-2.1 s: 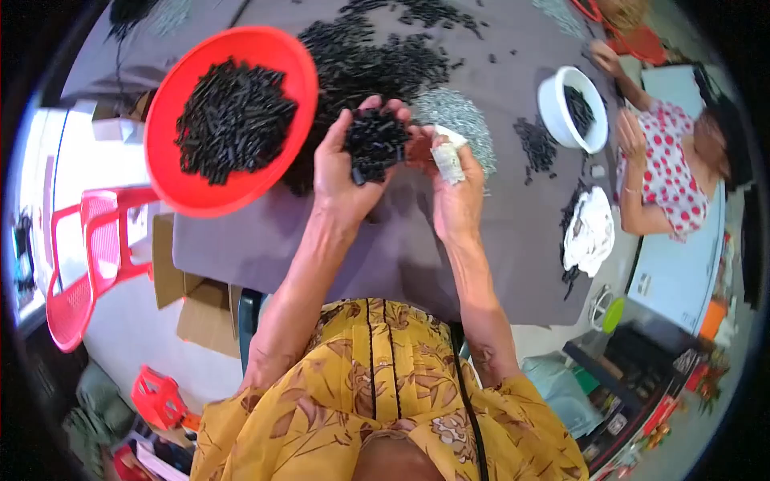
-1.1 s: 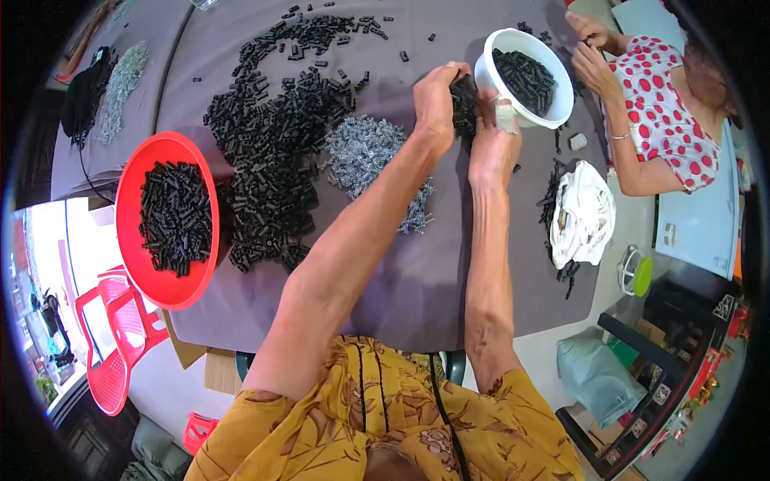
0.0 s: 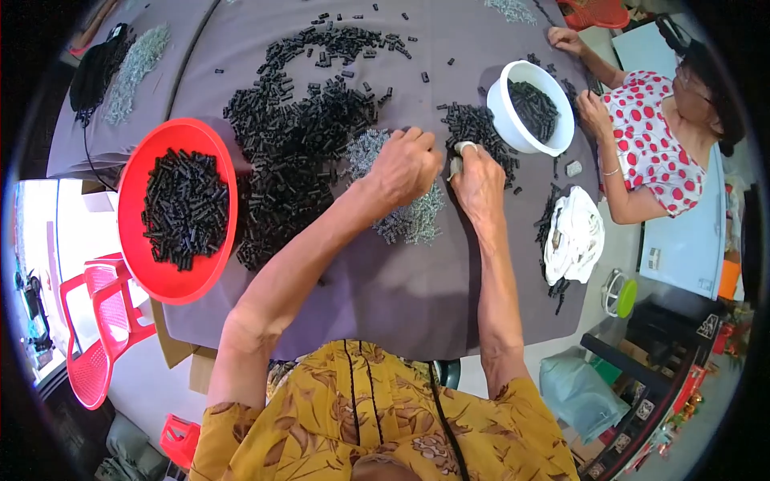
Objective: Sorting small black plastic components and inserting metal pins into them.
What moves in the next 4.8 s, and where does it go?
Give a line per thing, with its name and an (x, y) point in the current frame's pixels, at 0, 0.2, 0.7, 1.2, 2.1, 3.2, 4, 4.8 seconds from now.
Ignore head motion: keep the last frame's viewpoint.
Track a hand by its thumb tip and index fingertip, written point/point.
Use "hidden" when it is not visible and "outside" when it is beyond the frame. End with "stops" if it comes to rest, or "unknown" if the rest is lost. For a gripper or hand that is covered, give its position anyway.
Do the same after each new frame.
left hand: (439, 167)/(431, 165) (424, 162)/(424, 153) (388, 266)/(389, 256) (390, 255)/(393, 244) (388, 251)/(390, 236) stops
right hand: (464, 164)/(465, 157) (466, 156)/(466, 140) (472, 80)/(474, 83) (465, 72)/(461, 65) (456, 103)/(445, 94) (497, 163)/(499, 158) (484, 149)/(491, 139) (506, 155)/(504, 155)

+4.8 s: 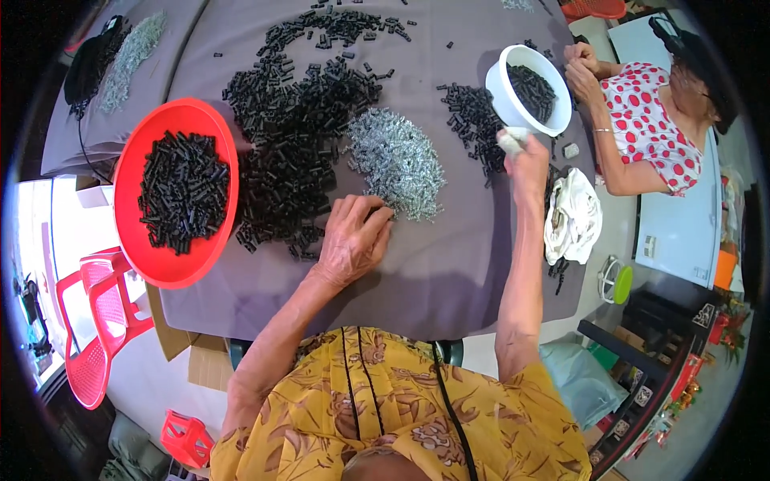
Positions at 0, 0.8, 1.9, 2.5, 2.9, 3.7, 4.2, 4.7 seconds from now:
right hand: (503, 134)/(500, 134) (496, 142)/(495, 143) (481, 137)/(481, 129) (508, 131)/(499, 133) (484, 120)/(479, 122) (474, 115)/(477, 110) (278, 100)/(278, 100) (472, 117)/(482, 115)

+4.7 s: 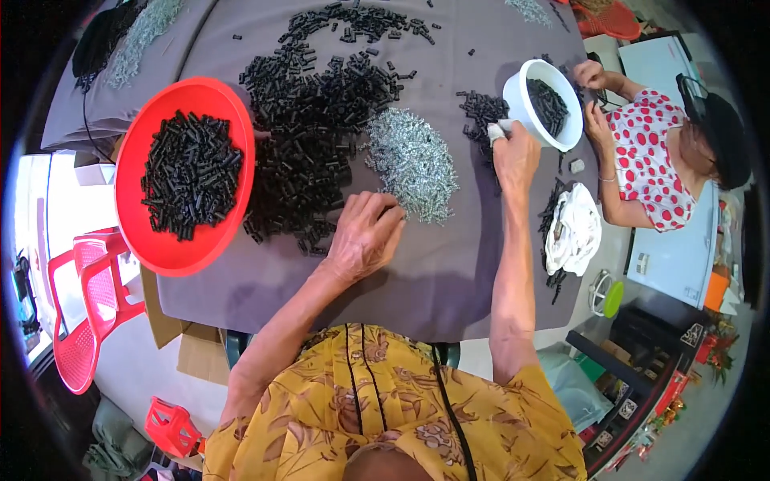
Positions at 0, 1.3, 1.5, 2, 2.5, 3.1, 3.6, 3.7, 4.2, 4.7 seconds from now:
handful of small black plastic components: (482, 120) (482, 120) (482, 120) (482, 120) (482, 120) (512, 144) (499, 140) stops
right hand: (490, 128)/(498, 127) (509, 149)/(507, 136) (503, 151)/(500, 139) (501, 142)/(502, 132) (487, 123)/(481, 113) (439, 84)/(455, 69) (480, 175)/(496, 166) (487, 187)/(502, 179) (520, 147)/(526, 155) (513, 146)/(516, 141)

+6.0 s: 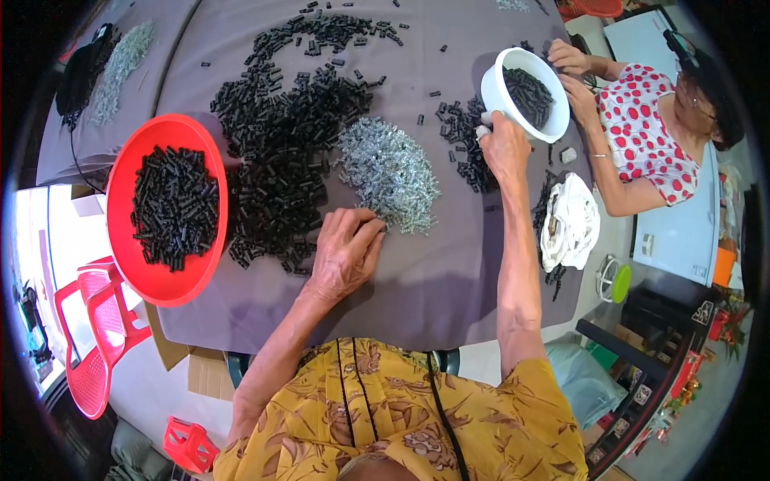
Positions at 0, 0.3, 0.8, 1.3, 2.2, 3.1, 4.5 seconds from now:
right hand: (487, 132)/(489, 122) (504, 133)/(507, 127) (503, 163)/(505, 155) (509, 164)/(509, 162) (490, 149)/(493, 143) (471, 175)/(477, 167) (506, 152)/(502, 148)

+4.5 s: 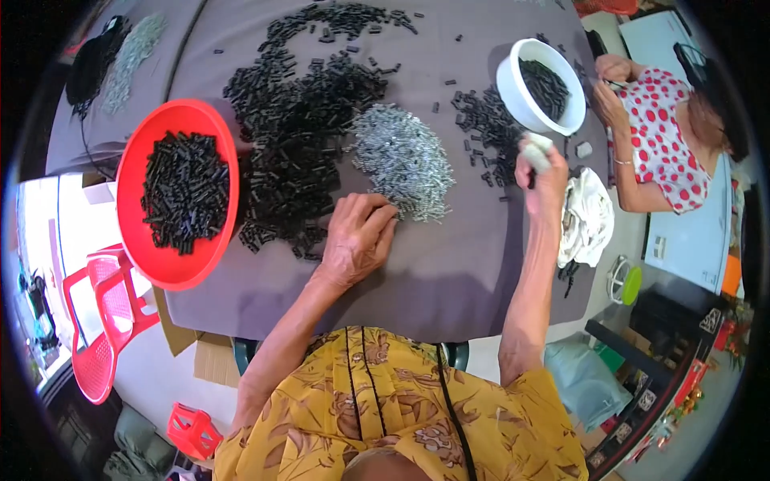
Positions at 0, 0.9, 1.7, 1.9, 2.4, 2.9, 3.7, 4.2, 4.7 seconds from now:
handful of small black plastic components: (490, 130) (486, 115) (492, 137) (492, 137) (492, 137) (485, 125) (491, 135) stops
right hand: (519, 143)/(515, 139) (463, 135)/(486, 122) (531, 179)/(525, 158) (535, 205)/(531, 183) (517, 213)/(534, 195) (482, 149)/(518, 127) (557, 169)/(551, 145) (516, 160)/(524, 148) (531, 159)/(533, 149)

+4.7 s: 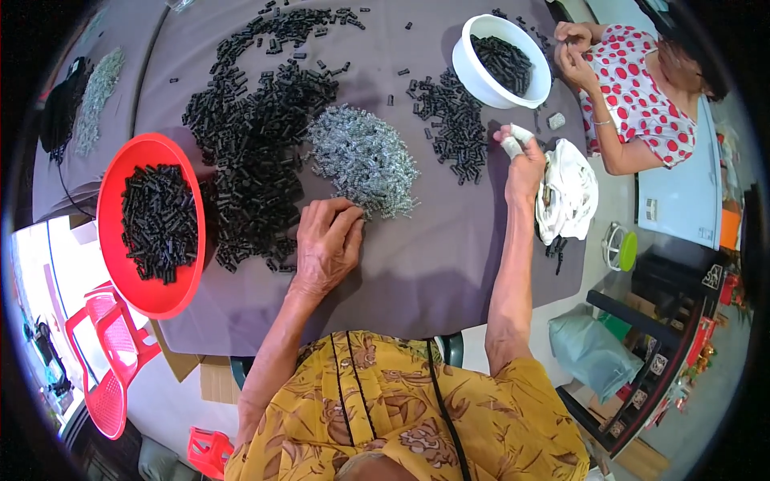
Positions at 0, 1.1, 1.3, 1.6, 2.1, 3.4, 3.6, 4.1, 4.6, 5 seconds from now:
handful of small black plastic components: (454, 120) (454, 120) (454, 120) (454, 120) (431, 102) (464, 110) (464, 110) (453, 101) (461, 108) (461, 108)
right hand: (502, 137)/(502, 127) (502, 127)/(495, 122) (504, 128)/(497, 122) (456, 168)/(467, 154) (441, 121)/(443, 110) (483, 135)/(495, 121) (480, 156)/(517, 134) (461, 114)/(476, 102) (486, 125)/(491, 119) (436, 147)/(433, 136)

